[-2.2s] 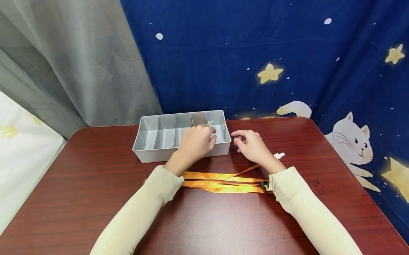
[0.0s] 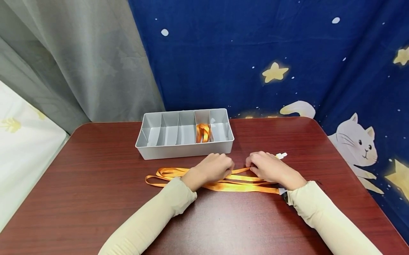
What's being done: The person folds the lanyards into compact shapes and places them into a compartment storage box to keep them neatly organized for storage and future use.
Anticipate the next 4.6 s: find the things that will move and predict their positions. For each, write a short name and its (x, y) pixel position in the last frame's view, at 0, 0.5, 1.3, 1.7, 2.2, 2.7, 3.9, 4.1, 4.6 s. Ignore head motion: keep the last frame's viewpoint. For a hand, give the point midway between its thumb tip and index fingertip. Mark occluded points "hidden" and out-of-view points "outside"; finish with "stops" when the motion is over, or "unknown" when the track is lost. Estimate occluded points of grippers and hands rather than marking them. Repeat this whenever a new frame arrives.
orange lanyard with white clip: (233, 171) (234, 169) (224, 154) (225, 150) (223, 148) (219, 149) (215, 151) (216, 151) (219, 154)
left hand: (224, 173) (226, 168) (230, 146) (230, 140) (227, 135) (228, 128) stops
right hand: (246, 170) (243, 165) (234, 153) (231, 150) (227, 151) (219, 152) (213, 155) stops

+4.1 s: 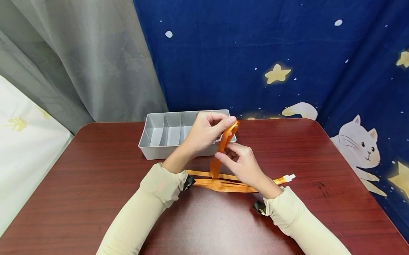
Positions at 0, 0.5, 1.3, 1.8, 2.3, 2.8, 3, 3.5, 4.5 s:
orange lanyard with white clip: (222, 145) (224, 147) (228, 147) (229, 147) (231, 152) (233, 154) (235, 155) (240, 157) (242, 152)
left hand: (231, 125) (231, 127) (227, 120) (225, 115) (226, 125) (225, 128) (226, 132) (228, 140) (235, 154)
right hand: (214, 155) (214, 154) (218, 154) (220, 155) (221, 155) (223, 150) (226, 148) (233, 140) (238, 128)

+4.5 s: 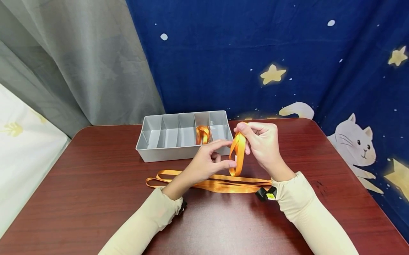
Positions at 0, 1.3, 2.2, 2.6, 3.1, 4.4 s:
orange lanyard with white clip: (238, 152) (230, 146) (230, 147) (230, 147) (229, 147) (234, 147)
left hand: (232, 155) (231, 154) (232, 157) (228, 153) (225, 152) (225, 159)

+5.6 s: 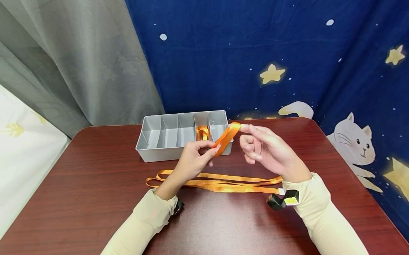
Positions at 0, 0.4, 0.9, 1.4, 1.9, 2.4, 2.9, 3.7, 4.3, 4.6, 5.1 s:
orange lanyard with white clip: (226, 139) (225, 134) (225, 133) (223, 134) (223, 135) (221, 137) (221, 140) (220, 143) (219, 145) stops
right hand: (240, 131) (240, 124) (236, 125) (233, 129) (229, 131) (224, 138) (221, 144) (217, 155) (216, 162) (216, 163) (212, 164)

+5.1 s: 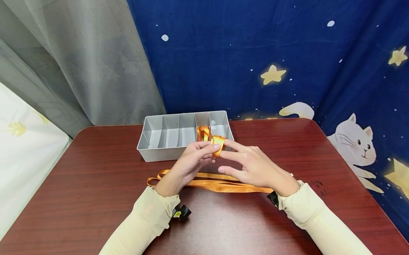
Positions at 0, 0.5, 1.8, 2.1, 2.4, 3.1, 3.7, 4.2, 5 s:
orange lanyard with white clip: (218, 145) (217, 146) (220, 149) (218, 148) (213, 144) (202, 132) (189, 124) (186, 124) (187, 128)
left hand: (216, 146) (216, 149) (218, 154) (218, 151) (213, 146) (201, 133) (189, 125) (185, 125) (183, 130)
right hand: (213, 163) (213, 166) (218, 147) (220, 144) (221, 142) (227, 130) (226, 131) (224, 134) (224, 135)

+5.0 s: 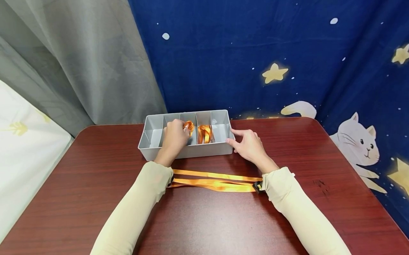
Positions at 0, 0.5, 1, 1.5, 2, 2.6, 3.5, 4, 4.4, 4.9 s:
orange lanyard with white clip: (188, 127) (190, 131) (191, 131) (192, 131) (194, 135) (195, 131) (189, 135) stops
left hand: (184, 129) (184, 134) (185, 133) (186, 133) (187, 129) (194, 129) (223, 165) (223, 179) stops
right hand: (225, 134) (224, 134) (224, 134) (224, 134) (224, 134) (226, 134) (238, 143) (236, 157) (239, 172) (244, 181)

